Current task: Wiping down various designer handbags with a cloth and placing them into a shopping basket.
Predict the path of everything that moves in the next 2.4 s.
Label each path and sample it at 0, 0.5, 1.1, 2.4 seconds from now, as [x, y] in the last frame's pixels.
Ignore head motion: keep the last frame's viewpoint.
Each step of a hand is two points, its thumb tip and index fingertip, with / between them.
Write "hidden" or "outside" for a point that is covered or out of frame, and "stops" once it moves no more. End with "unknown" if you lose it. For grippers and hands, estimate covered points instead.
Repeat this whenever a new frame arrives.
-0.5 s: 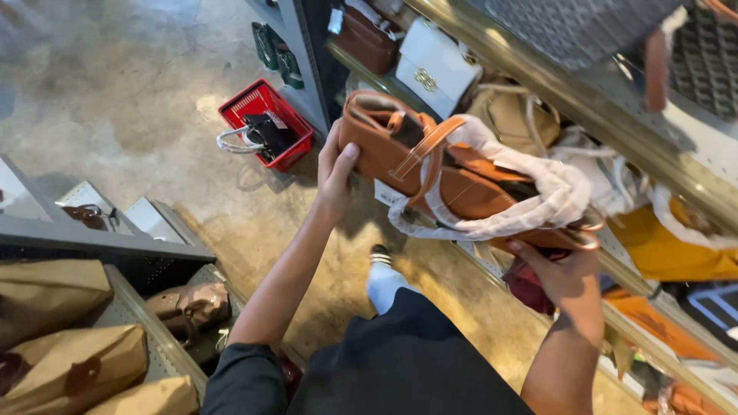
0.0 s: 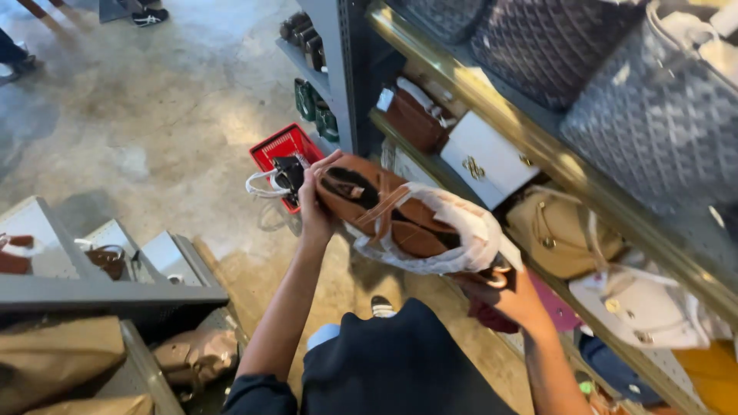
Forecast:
tan leather handbag with white-wrapped handles: [409, 221] [341, 192] [296, 151] [284, 149]
dark red cloth: [492, 315] [405, 263] [337, 214] [283, 190]
left hand: [304, 174]/[332, 153] [264, 166]/[282, 147] [231, 118]/[249, 111] [257, 128]/[262, 135]
right hand: [458, 284]/[462, 269] [381, 235]/[393, 225] [326, 184]/[354, 179] [297, 181]/[307, 172]

